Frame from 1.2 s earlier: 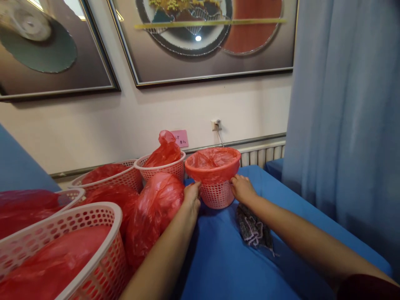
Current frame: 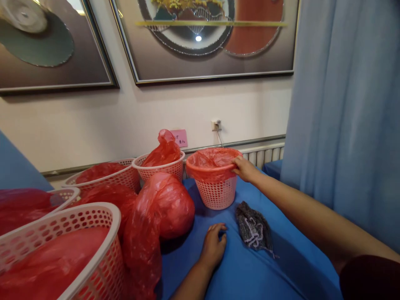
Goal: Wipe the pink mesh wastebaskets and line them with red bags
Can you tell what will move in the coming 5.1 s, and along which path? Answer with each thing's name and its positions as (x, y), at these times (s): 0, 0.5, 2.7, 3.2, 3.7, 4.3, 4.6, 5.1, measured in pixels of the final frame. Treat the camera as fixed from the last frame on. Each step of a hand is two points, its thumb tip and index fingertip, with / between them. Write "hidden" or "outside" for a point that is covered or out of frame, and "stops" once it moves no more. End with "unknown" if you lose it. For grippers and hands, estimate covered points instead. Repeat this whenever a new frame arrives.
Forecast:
pink mesh wastebasket: (216, 186) (243, 169) (247, 168) stops
red bin liner: (214, 164) (248, 152) (244, 152) stops
pink mesh wastebasket: (62, 254) (62, 254) outside outside (18, 210) (231, 177) (221, 186) (227, 188)
knotted full red bag: (55, 262) (55, 262) outside outside (33, 208) (235, 179) (225, 185) (229, 189)
right hand: (233, 170)/(230, 166) (258, 160)/(256, 155) outside (100, 299)/outside (185, 178)/(194, 170) (249, 207)/(237, 202) (239, 216)/(228, 209) (241, 227)/(232, 221)

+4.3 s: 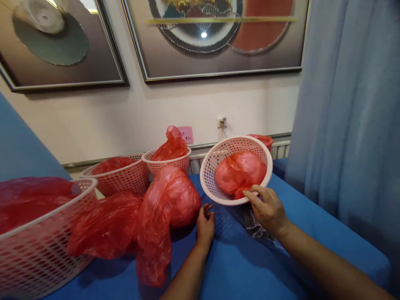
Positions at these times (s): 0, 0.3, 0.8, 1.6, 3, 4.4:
pink mesh wastebasket: (236, 171) (228, 179) (234, 182) (231, 186) (223, 188) (222, 187)
knotted full red bag: (240, 173) (232, 179) (236, 182) (232, 183) (231, 185) (217, 181)
full red bag with loose top: (169, 204) (169, 204) (169, 204) (163, 198) (167, 201) (167, 201)
left hand: (215, 211)/(210, 204) (218, 214)/(215, 207) (185, 230)/(186, 211) (158, 202)/(166, 196) (224, 191)/(215, 173) (232, 211)/(243, 196)
right hand: (254, 198)/(242, 194) (244, 207)/(234, 200) (245, 218)/(237, 211) (246, 216)/(242, 214) (244, 216)/(238, 216) (246, 213)/(239, 212)

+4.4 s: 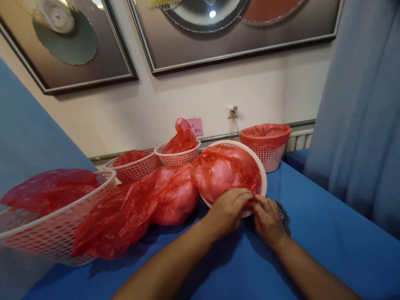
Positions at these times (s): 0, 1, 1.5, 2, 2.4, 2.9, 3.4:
pink mesh wastebasket: (232, 178) (233, 177) (234, 178) (231, 180) (233, 177) (232, 182) (245, 174)
knotted full red bag: (226, 173) (226, 170) (226, 171) (225, 176) (231, 179) (231, 197) (150, 154)
left hand: (240, 205)/(254, 191) (245, 196)/(250, 181) (234, 183)/(237, 180) (252, 195)/(250, 168) (232, 169)/(233, 171) (227, 200)/(223, 197) (125, 128)/(112, 112)
right hand: (257, 208)/(249, 206) (257, 206)/(250, 205) (258, 206)/(251, 206) (258, 207)/(252, 209) (260, 204)/(252, 204) (260, 210)/(252, 207) (265, 206)/(259, 203)

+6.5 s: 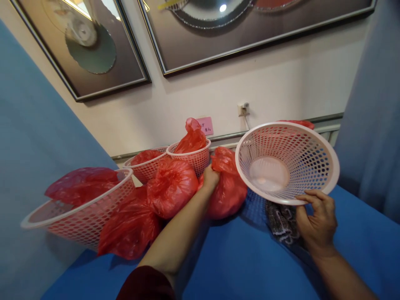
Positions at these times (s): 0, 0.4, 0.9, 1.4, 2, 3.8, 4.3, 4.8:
pink mesh wastebasket: (284, 164) (286, 165) (272, 168) (270, 169) (261, 176) (256, 183) (252, 181) (250, 181)
full red bag with loose top: hidden (195, 144) (183, 164) (174, 180) (167, 182) stops
right hand: (299, 200)/(298, 197) (299, 201)/(299, 198) (289, 206)/(287, 202) (287, 208)/(285, 204) (280, 216)/(278, 213) unknown

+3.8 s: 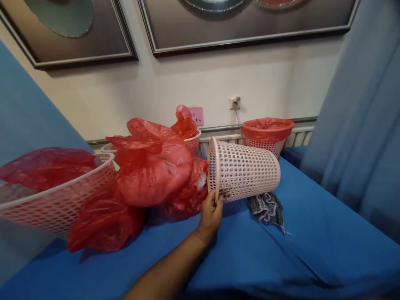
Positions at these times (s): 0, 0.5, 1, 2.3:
pink mesh wastebasket: (242, 170) (238, 169) (237, 168) (236, 165)
grey cleaning cloth: (266, 208) (266, 208) (266, 208) (278, 159)
left hand: (224, 196)/(226, 191) (222, 202)/(224, 196) (229, 174)/(226, 169) (227, 190)/(230, 188)

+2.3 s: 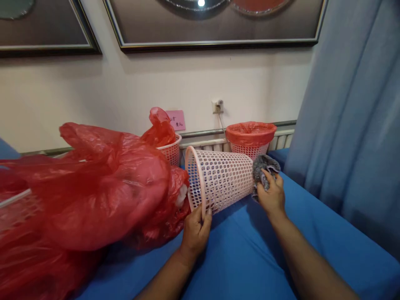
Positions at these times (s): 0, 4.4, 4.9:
grey cleaning cloth: (265, 171) (233, 191) (232, 190)
right hand: (257, 184)/(258, 170) (234, 215)/(229, 201) (234, 214)/(228, 200)

